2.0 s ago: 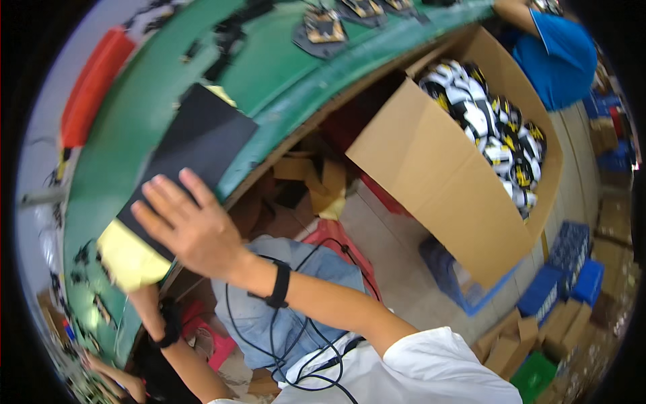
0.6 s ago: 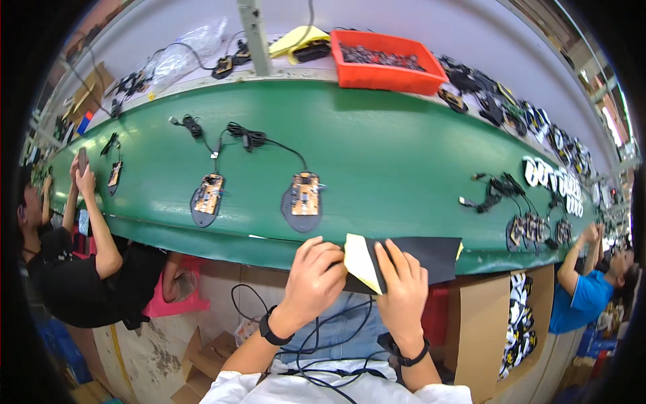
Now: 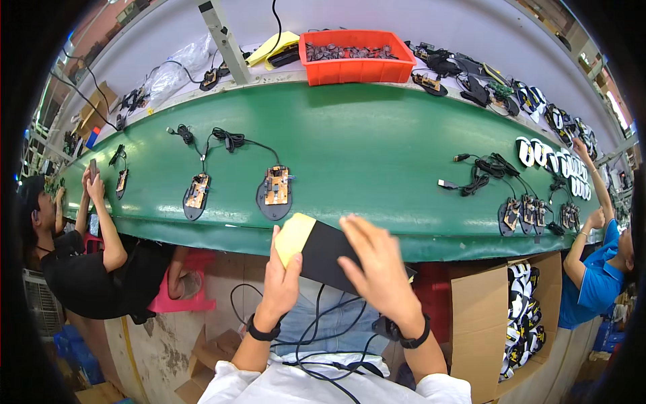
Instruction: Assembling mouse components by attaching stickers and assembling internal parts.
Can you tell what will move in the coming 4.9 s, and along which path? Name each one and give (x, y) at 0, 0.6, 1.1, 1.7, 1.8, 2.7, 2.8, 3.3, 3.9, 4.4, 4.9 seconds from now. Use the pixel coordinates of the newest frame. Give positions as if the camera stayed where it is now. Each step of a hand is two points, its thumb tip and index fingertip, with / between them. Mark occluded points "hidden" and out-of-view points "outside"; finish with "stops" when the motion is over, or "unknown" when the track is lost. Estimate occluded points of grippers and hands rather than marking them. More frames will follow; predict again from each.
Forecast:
black sticker sheet with yellow backing: (328, 255) (331, 259) (317, 277) (320, 269) (320, 263) (299, 270) (298, 265) (292, 262) (285, 270) (281, 268) (276, 258)
left hand: (295, 254)/(288, 231) (284, 242)/(283, 225) (295, 248)/(279, 215) (310, 265)/(275, 224) (307, 269)/(269, 232) (298, 260)/(291, 224) (296, 259)/(289, 222) (289, 251)/(290, 230) (284, 247)/(284, 226) (278, 242)/(279, 219) (280, 250)/(280, 227)
right hand: (343, 265)/(346, 222) (388, 284)/(392, 278) (366, 312)/(371, 288) (338, 234)/(334, 231) (333, 227)/(328, 223) (318, 251)/(316, 227) (317, 251)/(314, 233) (314, 251)/(308, 241) (310, 248)/(303, 240) (309, 245)/(297, 238) (300, 241)/(294, 229)

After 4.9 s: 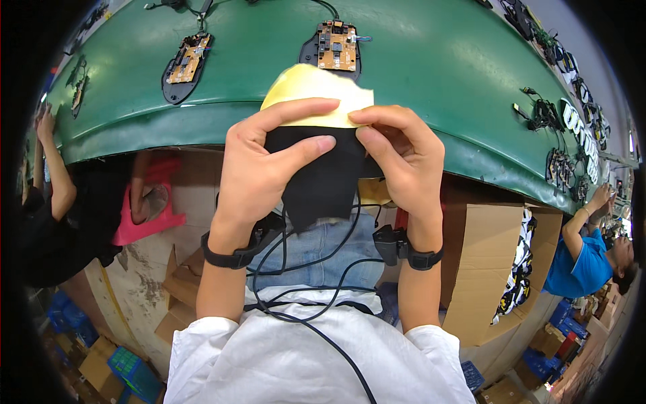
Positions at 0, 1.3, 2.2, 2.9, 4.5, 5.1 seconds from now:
black sticker sheet with yellow backing: (321, 157) (313, 162) (315, 167) (302, 170) (295, 163) (299, 165)
small black sticker: hidden hidden (347, 156) (370, 61) (379, 66) (392, 62)
left hand: (330, 144)/(332, 106) (320, 144)/(326, 118) (323, 146)/(329, 122) (314, 145)/(319, 122) (305, 148)/(313, 124) (311, 141)/(318, 116)
right hand: (363, 131)/(358, 112) (349, 148)/(341, 133) (351, 150)/(363, 146) (380, 59)/(375, 26) (386, 66)/(371, 26) (396, 78)/(395, 56)

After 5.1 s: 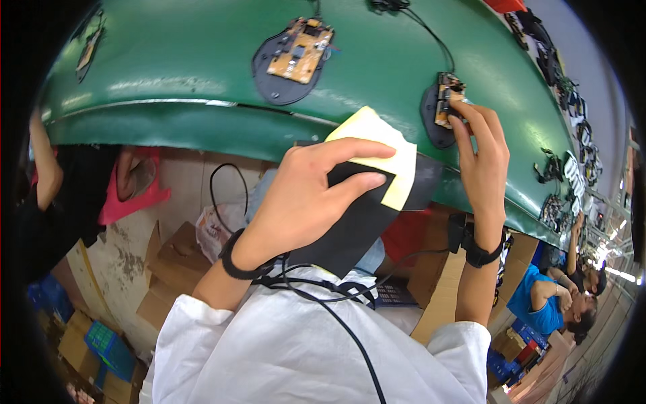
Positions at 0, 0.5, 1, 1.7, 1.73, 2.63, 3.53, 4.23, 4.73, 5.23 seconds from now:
black sticker sheet with yellow backing: (358, 200) (343, 202) (342, 201) (338, 198) (340, 198) (340, 184) (334, 181) (329, 176) (326, 186) (314, 191)
small black sticker: (454, 111) (464, 120) stops
gray mouse scroll wheel: hidden hidden hidden hidden hidden hidden outside (415, 77) (446, 117) (392, 171)
left hand: (375, 180)/(383, 153) (372, 173)/(382, 147) (376, 163)/(386, 138) (362, 163)/(370, 136) (361, 164)/(369, 137) (342, 187)/(347, 163) (340, 178)/(348, 154) (337, 185)/(349, 160) (326, 203)/(345, 190) (320, 202)/(339, 185)
right hand: (450, 122)/(456, 103) (464, 194)/(470, 173) (362, 323)/(366, 320) (537, 303)/(531, 300) (539, 305)/(532, 302) outside outside (409, 85)/(400, 49) (451, 115)/(429, 89) (397, 170)/(386, 158)

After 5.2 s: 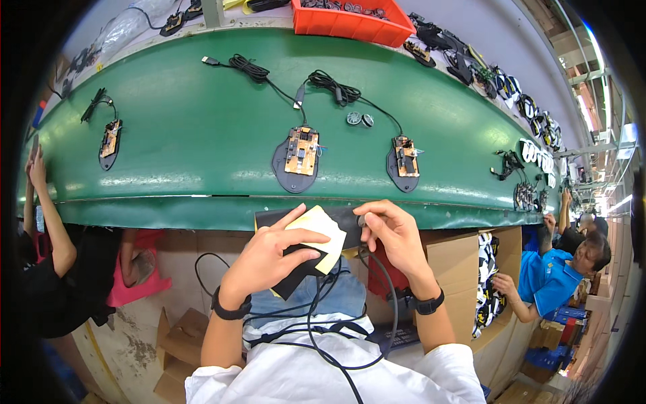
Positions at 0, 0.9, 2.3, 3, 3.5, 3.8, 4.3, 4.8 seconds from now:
black sticker sheet with yellow backing: (308, 250) (303, 247) (302, 250) (322, 255) (320, 256) (319, 259) (319, 250) (315, 243)
gray mouse scroll wheel: (362, 220) (359, 216) (420, 153) hidden hidden hidden hidden (451, 155)
gray mouse scroll wheel: (353, 118) (353, 118) (353, 118) (394, 155) hidden hidden hidden (351, 212)
left hand: (315, 257)/(325, 241) (307, 254)/(313, 236) (302, 262)/(311, 244) (333, 244)/(342, 229) (335, 242)/(343, 226) (333, 248)/(342, 233) (329, 252)/(337, 236) (324, 254)/(335, 236)
right hand: (366, 218)/(356, 211) (353, 229)/(359, 206) (422, 164)/(419, 142) (404, 161)/(405, 145) (368, 218)/(365, 204) (366, 226)/(362, 215) (365, 235)/(365, 221) (358, 235)/(356, 220)

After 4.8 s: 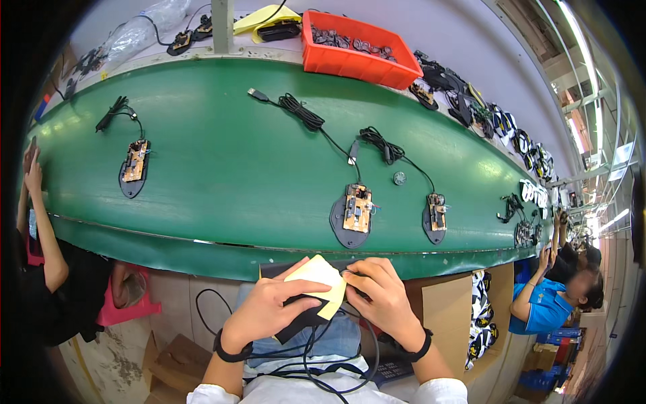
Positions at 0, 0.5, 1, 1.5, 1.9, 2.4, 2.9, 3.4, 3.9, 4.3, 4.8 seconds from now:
black sticker sheet with yellow backing: (308, 296) (306, 299) (307, 299) (305, 296) (300, 298) (295, 294) (286, 290) (282, 289) (313, 289) (304, 292) (299, 294)
gray mouse scroll wheel: (346, 275) (376, 210) (366, 191) (367, 198) (370, 202) (400, 212) stops
left hand: (317, 307)/(328, 290) (312, 305)/(321, 289) (311, 304)/(322, 284) (307, 297)/(313, 273) (302, 293)/(307, 269) (295, 293)/(299, 268) (284, 294)/(286, 269) (278, 288)/(279, 263) (316, 282)/(319, 259) (309, 282)/(312, 252) (290, 269)/(304, 253)
right hand: (350, 287)/(349, 273) (382, 219)/(385, 203) (372, 201)/(376, 183) (370, 210)/(376, 190) (369, 234)/(373, 201) (369, 217)/(380, 189) (447, 238)/(451, 226) (445, 241)/(449, 226) (457, 231)/(463, 214) (328, 276)/(331, 264) (315, 281)/(321, 277)

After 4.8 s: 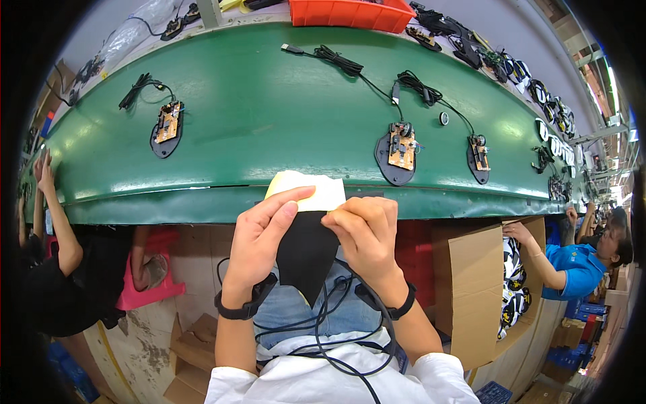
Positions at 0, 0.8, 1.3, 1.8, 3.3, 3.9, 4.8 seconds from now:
black sticker sheet with yellow backing: (306, 234) (296, 233) (291, 234) (286, 232) (270, 235) (274, 235) (290, 242)
small black sticker: hidden (319, 226) (423, 167) (409, 158) (409, 153) (419, 157) hidden
wired mouse base with circuit board: (168, 127) (168, 127) (168, 127) (168, 127) (168, 127) (168, 127) (189, 123)
left hand: (293, 204)/(310, 189) (286, 207)/(301, 192) (273, 212)/(287, 197) (268, 219)/(282, 200) (254, 219)/(268, 200) (263, 221)/(277, 205) (299, 213)/(315, 196)
right hand: (325, 222)/(328, 212) (316, 226)/(322, 216) (429, 157)/(446, 139) (415, 148)/(432, 133) (390, 186)/(412, 157) (437, 158)/(436, 141) (228, 130)/(205, 126)

